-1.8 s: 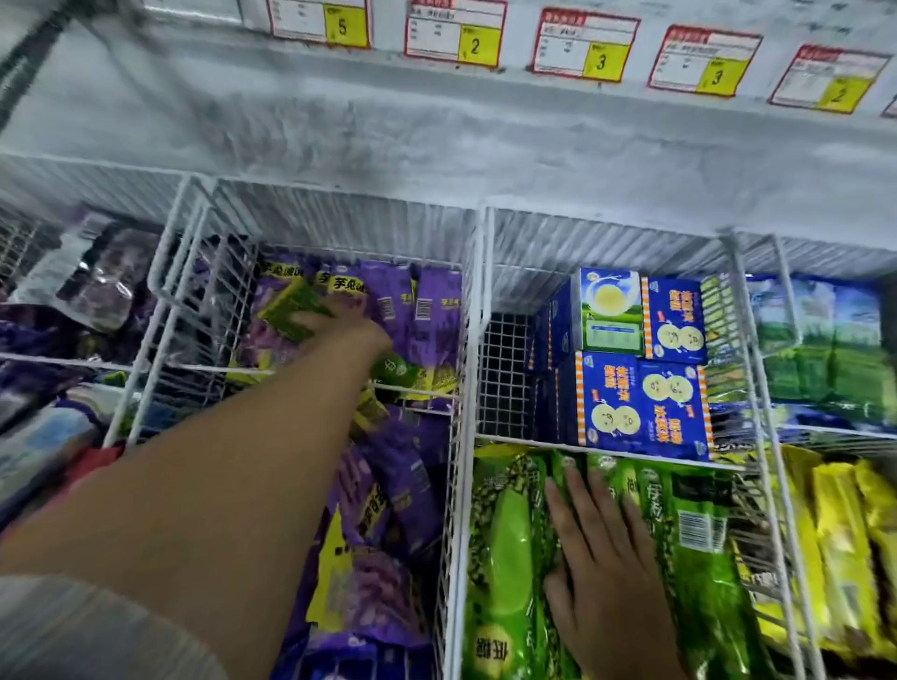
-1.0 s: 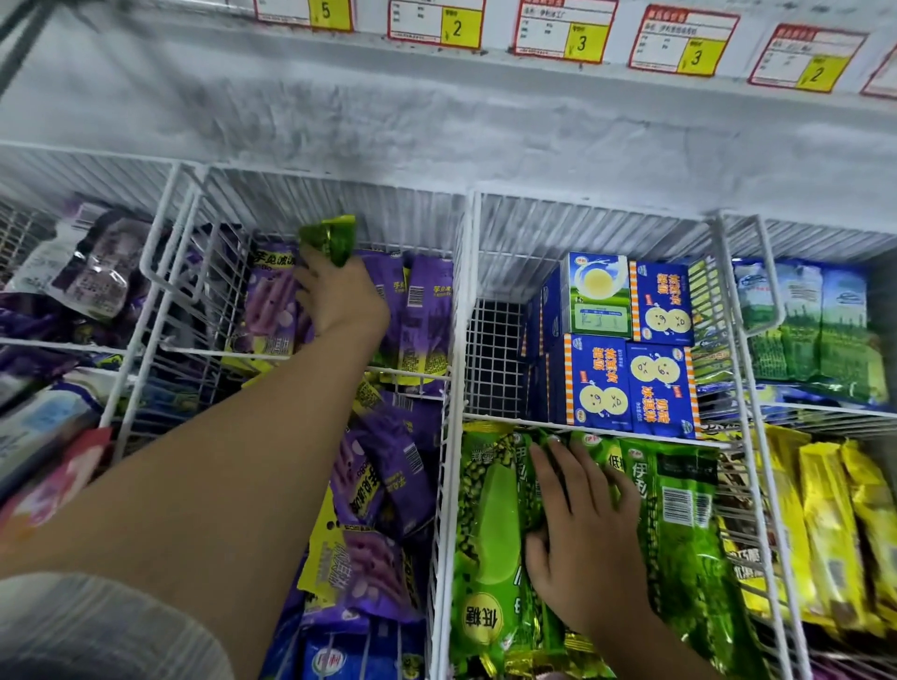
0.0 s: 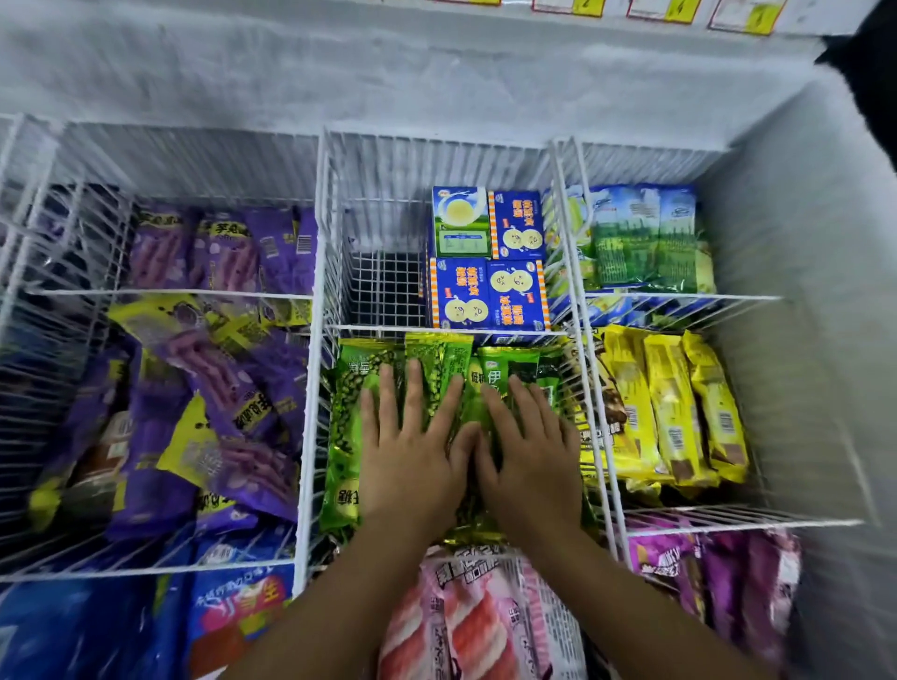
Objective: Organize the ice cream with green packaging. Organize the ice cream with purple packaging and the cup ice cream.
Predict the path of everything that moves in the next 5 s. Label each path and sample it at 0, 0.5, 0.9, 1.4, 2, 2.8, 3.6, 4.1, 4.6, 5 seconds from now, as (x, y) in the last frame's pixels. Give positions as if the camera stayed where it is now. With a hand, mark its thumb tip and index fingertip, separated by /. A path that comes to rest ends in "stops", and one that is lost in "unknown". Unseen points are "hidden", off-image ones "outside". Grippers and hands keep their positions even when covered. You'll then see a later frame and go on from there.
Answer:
large bunch of purple ice cream packets: (203, 414) (203, 414) (203, 414) (203, 414) (171, 401) (200, 380) (167, 361) (167, 123) (231, 223) (240, 226)
left hand: (467, 424)/(454, 370) (459, 417)/(440, 367) (451, 416)/(431, 361) (190, 430)/(154, 388) (172, 416)/(88, 377) (197, 419)/(123, 388) (147, 417)/(118, 418) (126, 153)/(107, 154) (212, 256)/(173, 221) (193, 234)/(162, 206)
right hand: (481, 424)/(496, 381) (487, 418)/(501, 372) (474, 423)/(485, 372) (252, 449)/(272, 376) (189, 391)/(202, 329) (200, 402)/(296, 344) (142, 388)/(232, 348) (124, 137)/(235, 138) (207, 241)/(296, 205) (245, 233)/(289, 182)

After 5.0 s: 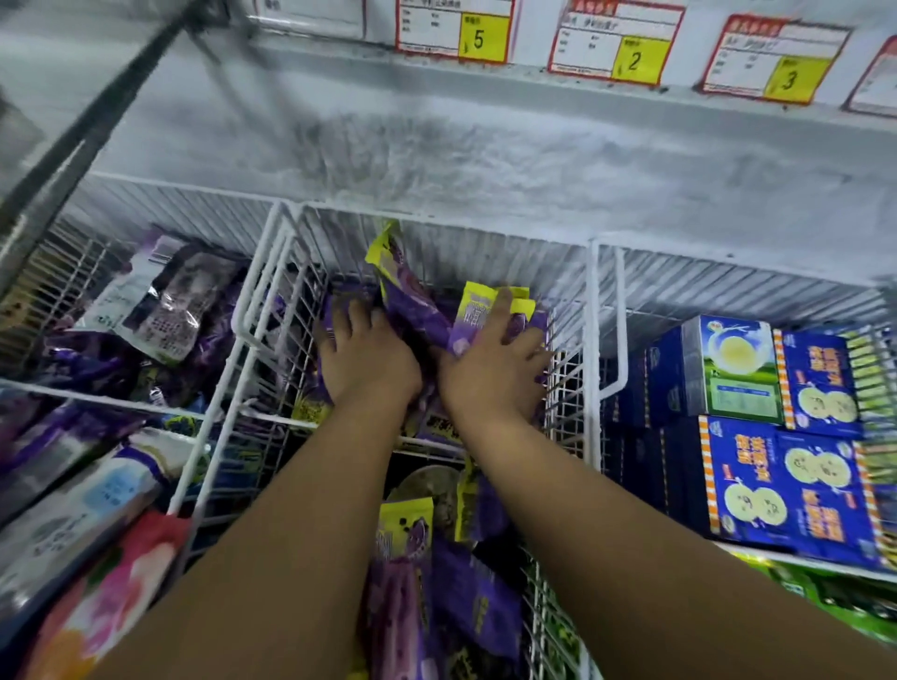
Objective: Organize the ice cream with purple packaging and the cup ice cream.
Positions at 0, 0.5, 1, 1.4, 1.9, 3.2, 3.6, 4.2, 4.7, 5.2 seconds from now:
large bunch of purple ice cream packets: (437, 322) (431, 326) (438, 343) (436, 344) (426, 361) (426, 361) (426, 361) (426, 361) hidden hidden
small bunch of purple ice cream packets: (402, 596) (402, 596) (402, 596) (402, 596) (397, 562) (406, 558) (417, 307) (423, 315) (424, 347) (414, 350)
left hand: (394, 333)/(363, 295) (438, 313)/(385, 287) (432, 325)/(403, 300) (430, 325)/(394, 287) (369, 612)/(287, 560) outside/(299, 662) (341, 410)/(327, 412) (403, 332)/(356, 279) (454, 356)/(427, 306) (474, 475)/(448, 418)
right hand: (454, 340)/(514, 287) (453, 340)/(507, 289) (443, 355)/(481, 298) (451, 336)/(465, 272) (379, 635)/(453, 572) (364, 655)/(431, 617) (344, 390)/(419, 368) (444, 326)/(503, 305) (467, 339)/(503, 302) (511, 504)/(514, 418)

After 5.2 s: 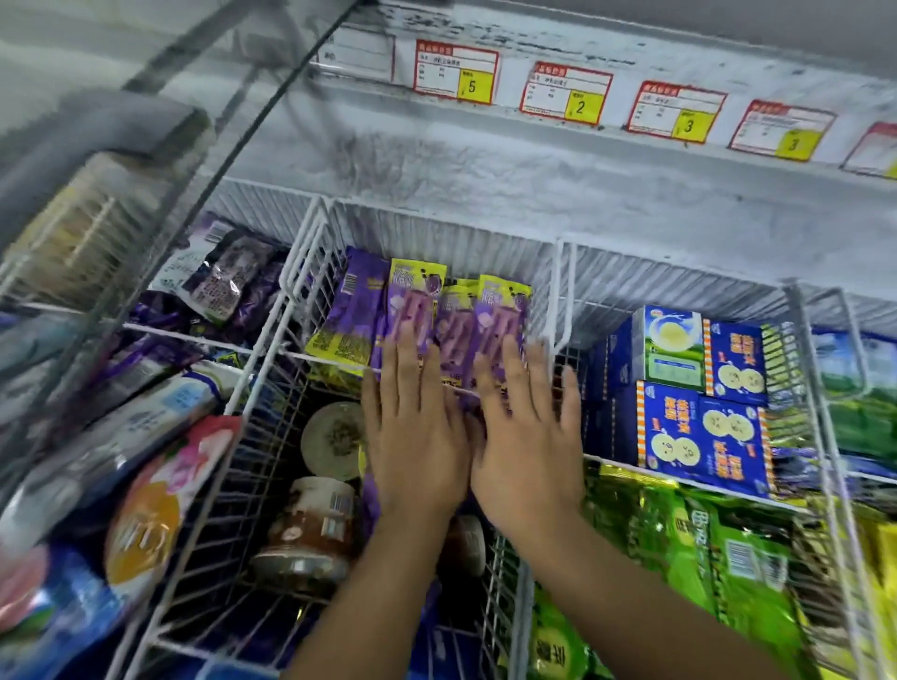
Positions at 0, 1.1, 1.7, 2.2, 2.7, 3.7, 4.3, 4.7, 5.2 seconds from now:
purple ice cream packet: (385, 512) (453, 322) (452, 335) stops
purple ice cream packet with popsicle picture: hidden (417, 565) (417, 565) (417, 565) (417, 565) (387, 490) (417, 322) (464, 285) (380, 295)
left hand: (452, 400)/(436, 362) (408, 296)/(426, 234) (450, 281)/(433, 261) (480, 295)/(455, 259) (425, 506)/(363, 466) (440, 518)/(375, 474) (471, 381)/(392, 320) (493, 316)/(462, 310) (450, 318)/(431, 261)
right hand: (479, 426)/(487, 366) (498, 374)/(517, 306) (498, 368)/(513, 311) (498, 366)/(505, 306) (456, 488)/(452, 408) (447, 494)/(453, 423) (502, 384)/(514, 322) (492, 365)/(520, 307) (491, 357)/(511, 316)

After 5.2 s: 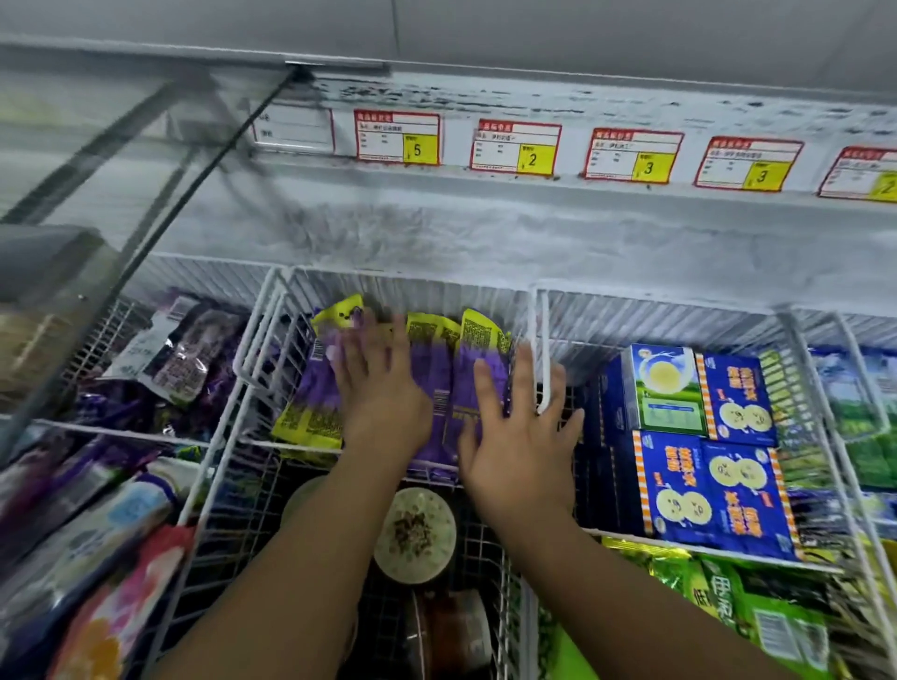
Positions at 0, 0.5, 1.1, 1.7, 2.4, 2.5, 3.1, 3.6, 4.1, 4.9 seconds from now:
purple ice cream packet with popsicle picture: (350, 362) (367, 368) (378, 379) stops
brown ice cream cup with clear lid: hidden hidden hidden (300, 635) (313, 554) (314, 561) (350, 574) (316, 515) (303, 536) (303, 536)
brown ice cream cup with clear lid: (448, 634) (448, 634) (448, 634) (448, 634) (448, 634) (448, 634) (448, 634) (448, 634) (448, 634) (420, 635)
left hand: (426, 379)/(401, 320) (432, 391)/(416, 342) (436, 392)/(414, 348) (372, 648)/(266, 583) (377, 521)/(324, 488) (376, 525)/(332, 486) (403, 607)/(381, 519) (371, 519)/(296, 466) (458, 580)/(414, 524) (439, 647)/(450, 575)
right hand: (472, 421)/(491, 371) (472, 413)/(483, 366) (466, 416)/(484, 361) (382, 646)/(429, 566) (379, 616)/(427, 544) (373, 622)/(426, 543) (478, 615)/(491, 508) (475, 613)/(494, 499) (476, 609)/(497, 501) (483, 606)/(490, 507)

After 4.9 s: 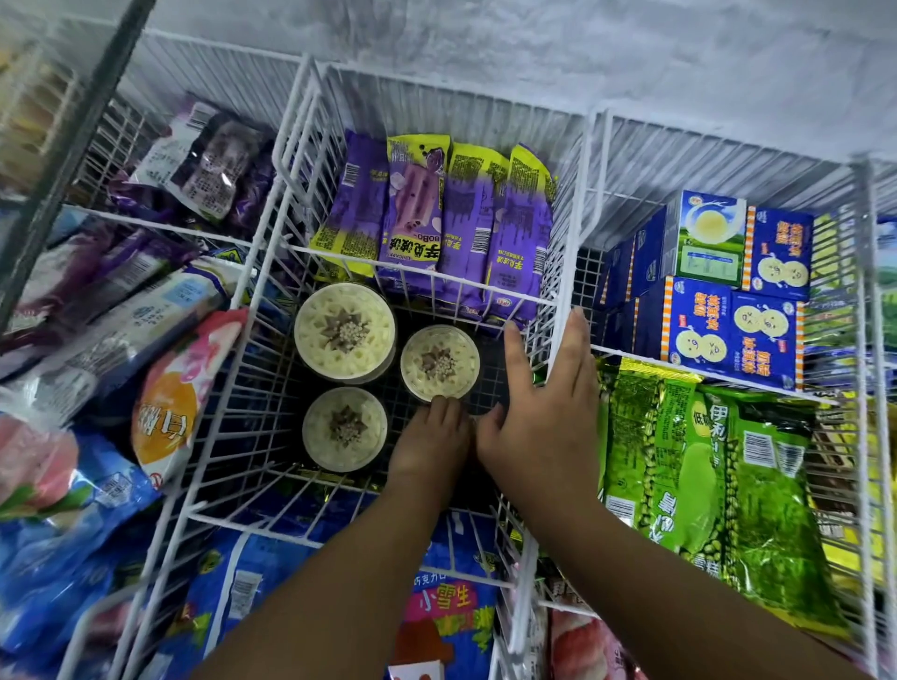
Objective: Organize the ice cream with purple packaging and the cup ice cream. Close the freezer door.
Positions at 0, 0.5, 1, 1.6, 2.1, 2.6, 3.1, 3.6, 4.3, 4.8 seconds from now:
sliding glass freezer door: (35, 84) (35, 84) (35, 84) (35, 84) (35, 84) (35, 84) (35, 84) outside outside (147, 666)
left hand: (455, 451)/(468, 399) (455, 474)/(427, 405) (449, 452)/(422, 394) (480, 481)/(446, 401) (458, 442)/(413, 377) (439, 433)/(403, 383) unknown
right hand: (505, 407)/(522, 325) (504, 409)/(522, 327) (502, 414)/(519, 332) (500, 404)/(516, 336) (500, 412)/(514, 337) (486, 426)/(513, 353) (381, 490)/(456, 223) unknown

